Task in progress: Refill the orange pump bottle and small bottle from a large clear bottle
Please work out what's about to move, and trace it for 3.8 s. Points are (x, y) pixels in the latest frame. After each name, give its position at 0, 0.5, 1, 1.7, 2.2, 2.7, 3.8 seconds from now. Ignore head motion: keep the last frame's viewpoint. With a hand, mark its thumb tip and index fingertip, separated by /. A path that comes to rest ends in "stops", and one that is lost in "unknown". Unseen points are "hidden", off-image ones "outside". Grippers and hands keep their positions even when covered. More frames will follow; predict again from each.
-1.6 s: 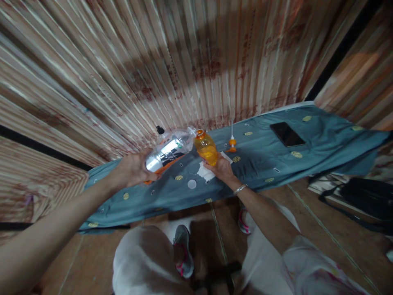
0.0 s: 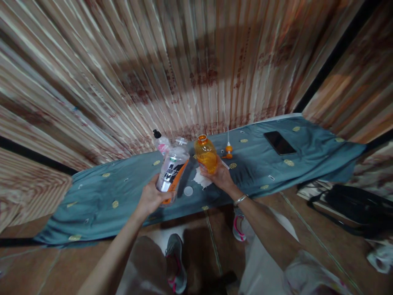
large clear bottle with silver and orange label: (173, 170) (178, 175) (180, 176) (173, 166) (172, 155) (167, 165) (172, 170)
left hand: (175, 190)/(166, 178) (184, 195)/(177, 186) (190, 197)/(180, 185) (148, 190)/(166, 178) (152, 168)/(161, 165) (151, 177)/(159, 173) (155, 181)/(157, 181)
right hand: (202, 172)/(213, 154) (197, 178)/(203, 163) (172, 183)/(180, 165) (156, 170)/(171, 142) unknown

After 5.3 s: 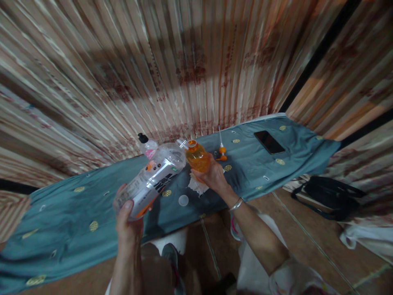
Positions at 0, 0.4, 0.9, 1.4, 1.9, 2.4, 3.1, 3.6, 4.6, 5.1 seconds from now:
left hand: (134, 199)/(131, 185) (134, 199)/(132, 186) (137, 201)/(116, 182) (135, 201)/(117, 183) (135, 199)/(125, 184) (133, 196)/(127, 185) stops

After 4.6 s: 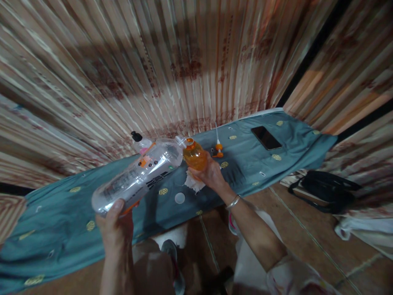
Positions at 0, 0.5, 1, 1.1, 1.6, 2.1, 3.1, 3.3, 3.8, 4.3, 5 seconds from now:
left hand: (126, 195)/(117, 189) (125, 196)/(119, 188) (128, 195)/(120, 188) (127, 195)/(120, 188) (127, 195)/(117, 188) (126, 196)/(113, 188) (132, 195)/(116, 184) (133, 196)/(118, 185) (134, 196)/(114, 184) stops

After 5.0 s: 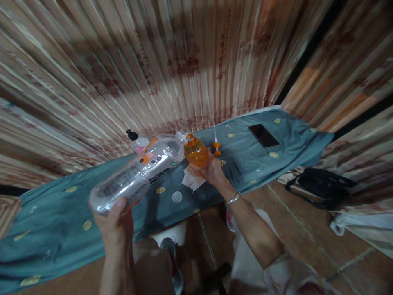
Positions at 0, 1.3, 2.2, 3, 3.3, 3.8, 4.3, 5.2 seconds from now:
left hand: (130, 194)/(113, 183) (130, 195)/(107, 183) (133, 193)/(110, 183) (136, 192)/(114, 181) (134, 193)/(110, 181) (136, 192)/(109, 182) (136, 192)/(112, 182) (137, 191)/(120, 177)

